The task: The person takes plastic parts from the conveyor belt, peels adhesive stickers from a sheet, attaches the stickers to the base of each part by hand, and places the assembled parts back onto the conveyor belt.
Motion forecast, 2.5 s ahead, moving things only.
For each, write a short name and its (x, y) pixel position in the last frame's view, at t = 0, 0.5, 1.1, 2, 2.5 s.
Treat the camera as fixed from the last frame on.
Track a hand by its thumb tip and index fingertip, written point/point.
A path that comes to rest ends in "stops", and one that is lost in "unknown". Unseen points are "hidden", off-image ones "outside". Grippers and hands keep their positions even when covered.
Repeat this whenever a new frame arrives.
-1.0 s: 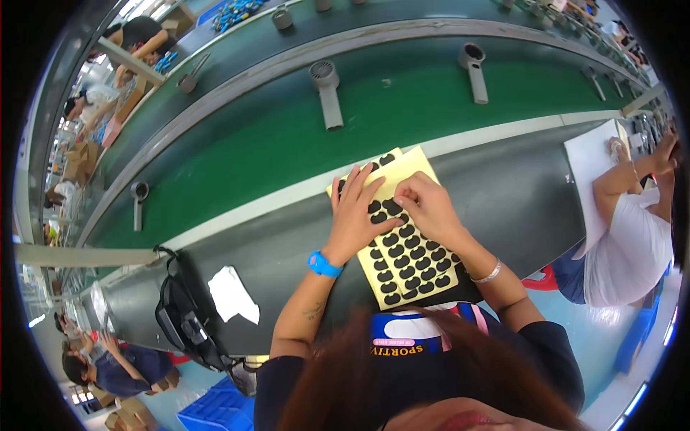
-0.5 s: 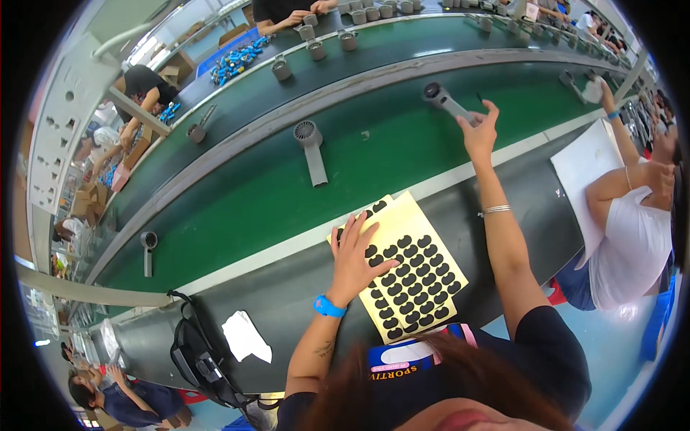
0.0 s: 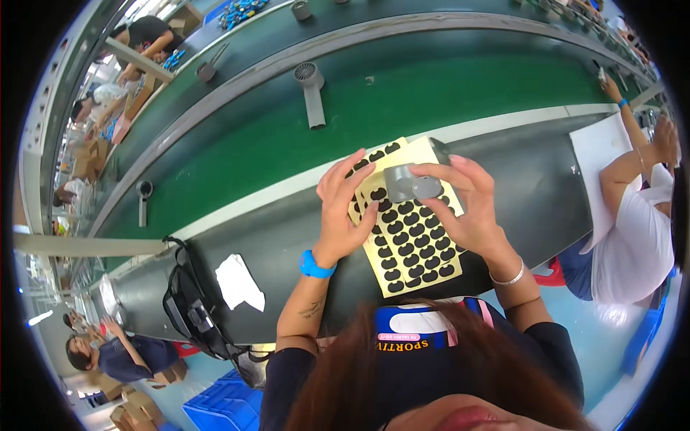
grey plastic hair-dryer-shaped housing: (410, 183) (396, 212) (391, 213) (394, 209) (394, 208)
black adhesive sticker: (440, 150) (429, 170) (421, 237) stops
left hand: (375, 205)/(372, 166) (404, 228)/(401, 202) (402, 242)/(406, 214) (413, 253)/(416, 217) (412, 250)/(416, 218)
right hand: (426, 199)/(449, 157) (444, 213)/(446, 179) (439, 238)/(453, 193) stops

